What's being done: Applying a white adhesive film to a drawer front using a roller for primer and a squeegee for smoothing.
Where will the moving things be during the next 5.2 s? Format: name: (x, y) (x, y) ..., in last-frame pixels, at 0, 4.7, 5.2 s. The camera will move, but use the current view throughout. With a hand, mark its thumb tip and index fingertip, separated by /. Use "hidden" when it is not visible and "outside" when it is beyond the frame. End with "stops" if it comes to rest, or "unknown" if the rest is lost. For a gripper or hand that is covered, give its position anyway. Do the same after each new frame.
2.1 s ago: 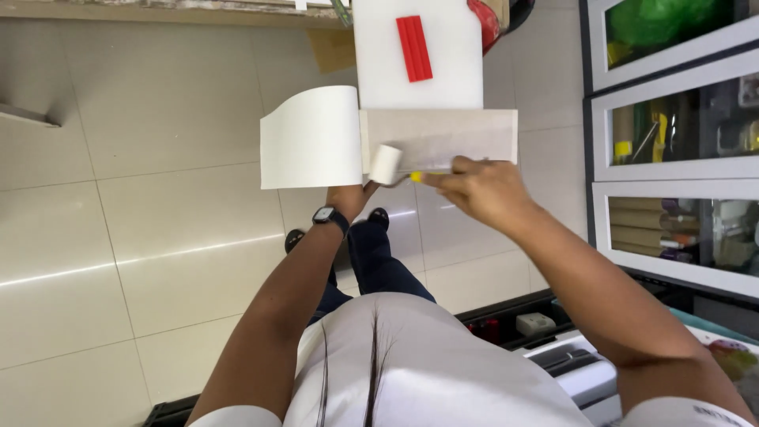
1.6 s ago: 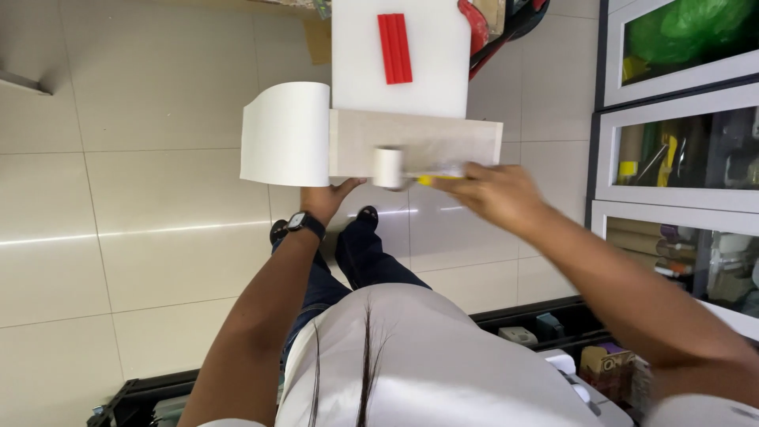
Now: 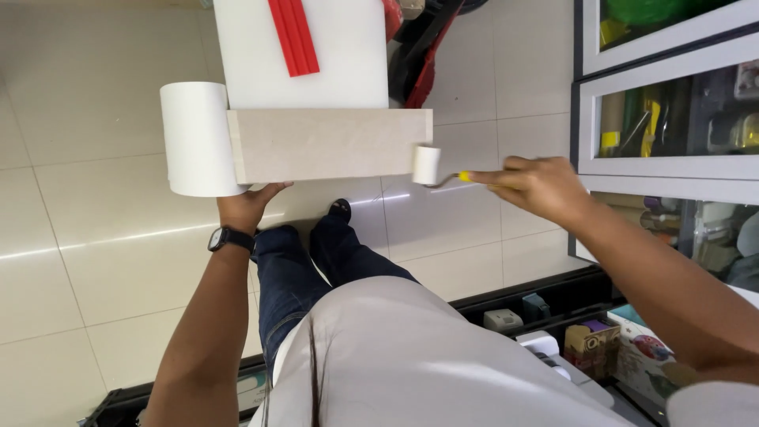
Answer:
small roller with yellow handle: (455, 176) (418, 149) (337, 166)
left hand: (285, 194)/(252, 164) (289, 180)/(251, 146) (287, 184)/(252, 153)
right hand: (484, 184)/(462, 179) (451, 158)/(431, 151) (385, 170)/(363, 167)

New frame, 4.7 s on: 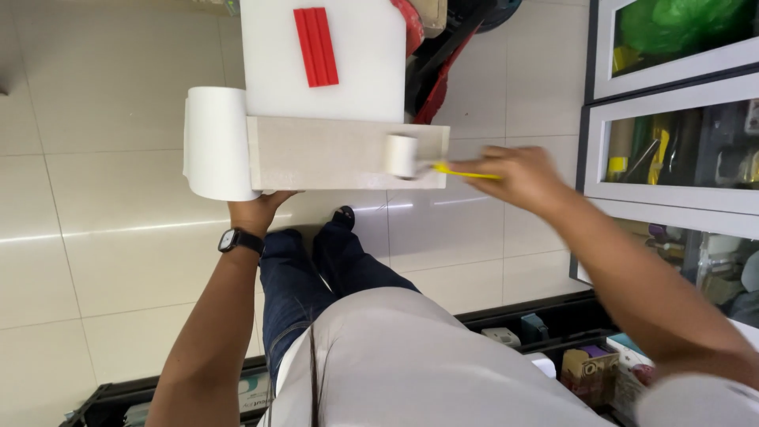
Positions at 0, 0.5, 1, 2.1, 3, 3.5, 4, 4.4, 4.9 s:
small roller with yellow handle: (432, 166) (351, 178) (462, 206) hidden hidden hidden hidden hidden hidden
drawer front with white film: (347, 154) (342, 158) (342, 154) (313, 146) (359, 148) (353, 149) stops
left hand: (301, 188)/(266, 152) (298, 191)/(266, 158) (299, 197)/(271, 164) (168, 205)/(142, 173) (385, 193)/(417, 153) (270, 155)/(250, 130) (244, 163)/(247, 153) stops
right hand: (464, 178)/(445, 170) (398, 185)/(377, 181) (473, 235)/(474, 209) unknown

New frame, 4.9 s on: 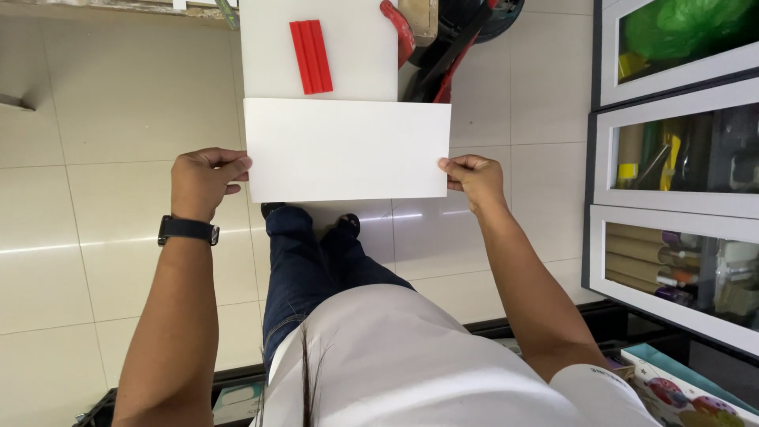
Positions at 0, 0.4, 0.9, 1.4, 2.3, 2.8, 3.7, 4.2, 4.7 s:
red squeegee: (311, 57) (311, 57) (311, 57) (316, 55) (258, 168) (257, 169) (252, 116) (336, 131) (264, 131)
drawer front with white film: (347, 149) (348, 150) (349, 148) (340, 149) (334, 147) (330, 145) (336, 146) stops
left hand: (244, 166)/(245, 155) (246, 164)/(245, 156) (250, 165)/(247, 157) (259, 162)/(238, 160) (261, 114)/(244, 112) (257, 117)/(241, 113) (240, 89)/(244, 110) (243, 142)/(243, 142) (224, 130)/(242, 145)
right hand: (440, 161)/(447, 163) (439, 161)/(446, 162) (446, 155)/(452, 152) (306, 56)/(334, 36) (270, 167)/(262, 156) (265, 177)/(259, 169) (264, 131)/(256, 119) (346, 152)/(351, 131) (292, 160)/(292, 131)

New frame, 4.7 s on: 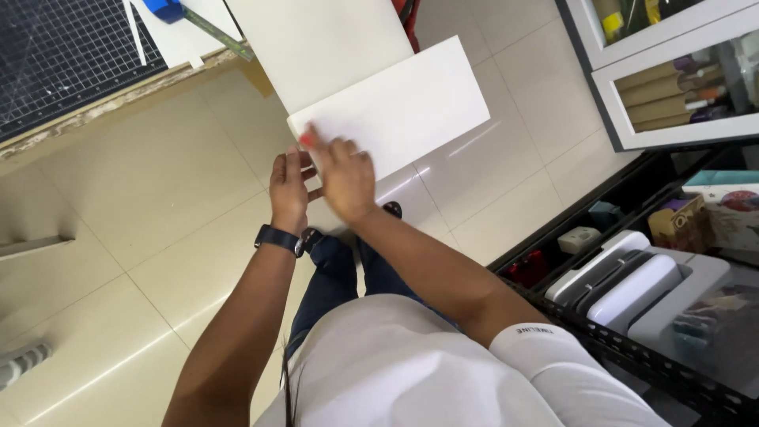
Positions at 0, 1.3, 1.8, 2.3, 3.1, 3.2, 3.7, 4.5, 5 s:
red squeegee: (311, 141) (329, 187) (343, 189) (371, 135) (321, 139) (410, 85) (473, 111) (434, 91) (470, 69)
left hand: (291, 152)/(306, 160) (300, 154)/(305, 160) (287, 159)/(304, 156) (312, 171)/(303, 157) (294, 161)/(303, 158) (301, 163)/(304, 158) (309, 163)/(303, 156) (291, 151)/(306, 155) (327, 166)/(304, 157)
right hand: (345, 154)/(334, 128) (351, 194)/(335, 169) (354, 182)/(338, 179) (385, 141)/(371, 126) (350, 148)/(340, 121) (410, 115)/(418, 91) (457, 136)/(464, 115) (430, 123)/(433, 102) (465, 96)/(477, 80)

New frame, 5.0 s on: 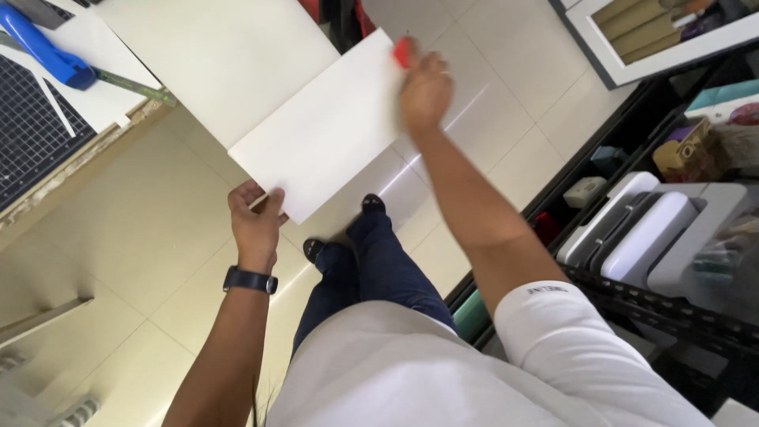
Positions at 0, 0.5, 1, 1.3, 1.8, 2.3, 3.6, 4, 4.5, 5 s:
red squeegee: (404, 55) (415, 104) (412, 136) (426, 106) (376, 77) (399, 133) (302, 124) (275, 137) (298, 149) (252, 160)
drawer front with white film: (330, 125) (330, 121) (303, 151) (305, 158) (308, 150) (303, 161) (295, 151) (295, 150) (325, 131) (336, 128)
left hand: (275, 190)/(253, 185) (334, 166)/(337, 135) (363, 133)/(371, 104) (388, 113)/(386, 94) (373, 167)/(355, 121) (371, 167)/(353, 122) (342, 179)/(306, 148) (341, 182)/(272, 158) (332, 193)/(246, 194) (341, 189)/(258, 187)
right hand: (409, 82)/(417, 63) (408, 112)/(410, 82) (410, 140)/(398, 101) (426, 114)/(421, 93) (389, 86)/(374, 79) (408, 117)/(392, 116) (323, 121)/(308, 125) (296, 134)/(282, 138) (310, 144)/(298, 146) (267, 153)/(250, 159)

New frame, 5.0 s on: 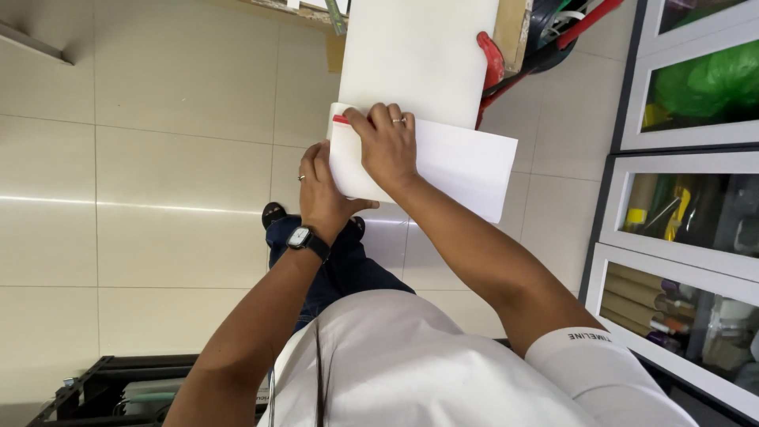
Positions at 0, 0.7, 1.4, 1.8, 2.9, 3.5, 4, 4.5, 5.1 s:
red squeegee: (346, 120) (394, 124) (347, 117) (369, 130) (356, 180) (330, 171) (334, 157) (477, 179) (333, 171)
left hand: (376, 204)/(324, 139) (377, 204)/(321, 133) (376, 204)/(321, 134) (367, 198)/(319, 134) (306, 165)/(325, 135) (300, 141)/(321, 133) (304, 144)/(322, 135) (323, 148)/(323, 135) (324, 139)/(321, 132)
right hand: (362, 127)/(347, 118) (402, 133)/(396, 121) (358, 123)/(342, 101) (381, 149)/(391, 127) (354, 194)/(364, 167) (363, 176)/(331, 157) (367, 166)/(335, 148) (457, 194)/(468, 182) (359, 199)/(366, 178)

